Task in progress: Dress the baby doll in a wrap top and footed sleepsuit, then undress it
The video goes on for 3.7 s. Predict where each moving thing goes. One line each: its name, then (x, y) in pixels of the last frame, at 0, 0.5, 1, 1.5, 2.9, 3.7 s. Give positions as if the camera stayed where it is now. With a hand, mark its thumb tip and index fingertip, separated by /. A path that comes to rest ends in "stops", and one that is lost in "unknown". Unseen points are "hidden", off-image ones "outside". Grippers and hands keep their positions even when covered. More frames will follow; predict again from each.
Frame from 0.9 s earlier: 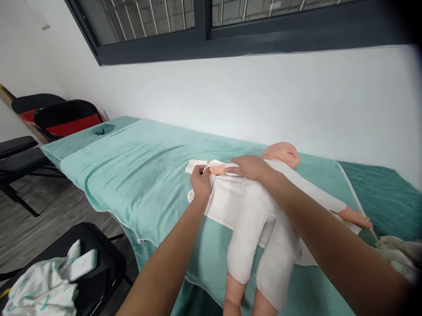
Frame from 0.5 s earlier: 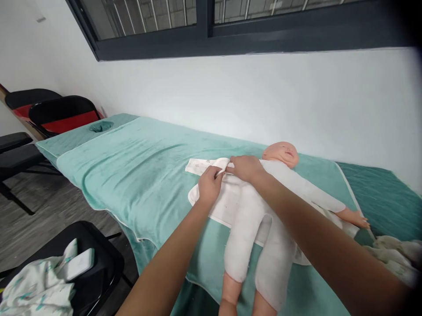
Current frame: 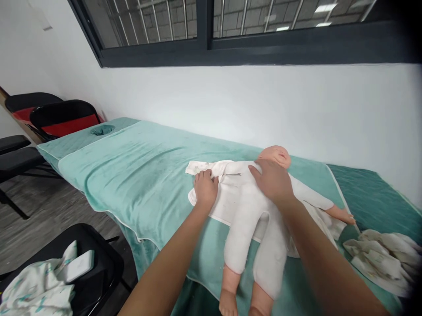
baby doll with white cloth body: (261, 200) (267, 193) (265, 191) (260, 194) stops
white patterned wrap top: (227, 193) (228, 196) (225, 192) (282, 222) (242, 185) (231, 186)
left hand: (215, 177)/(213, 173) (235, 172)/(234, 170) (246, 163)/(247, 163) (248, 167)/(251, 169) (241, 222)/(246, 222) (190, 171)/(196, 159)
right hand: (253, 167)/(254, 164) (299, 185)/(292, 188) (288, 183)/(288, 182) (274, 189)/(273, 179) (264, 161)/(261, 158) (282, 169)/(277, 166)

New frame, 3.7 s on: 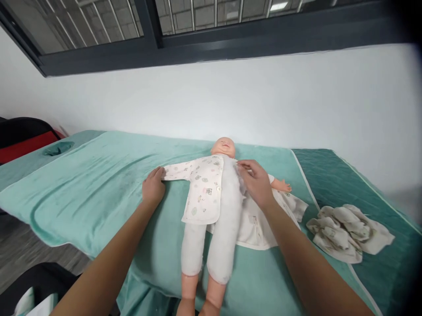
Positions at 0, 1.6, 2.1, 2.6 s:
baby doll with white cloth body: (222, 197) (216, 184) (218, 183) (219, 183)
white patterned wrap top: (206, 190) (247, 206) (247, 207) (248, 198)
left hand: (158, 182)/(165, 168) (259, 173)/(264, 170) (254, 171)/(263, 167) (257, 173)/(262, 170)
right hand: (243, 166)/(239, 163) (272, 180)/(274, 186) (260, 189)/(272, 193) (291, 172)/(290, 179)

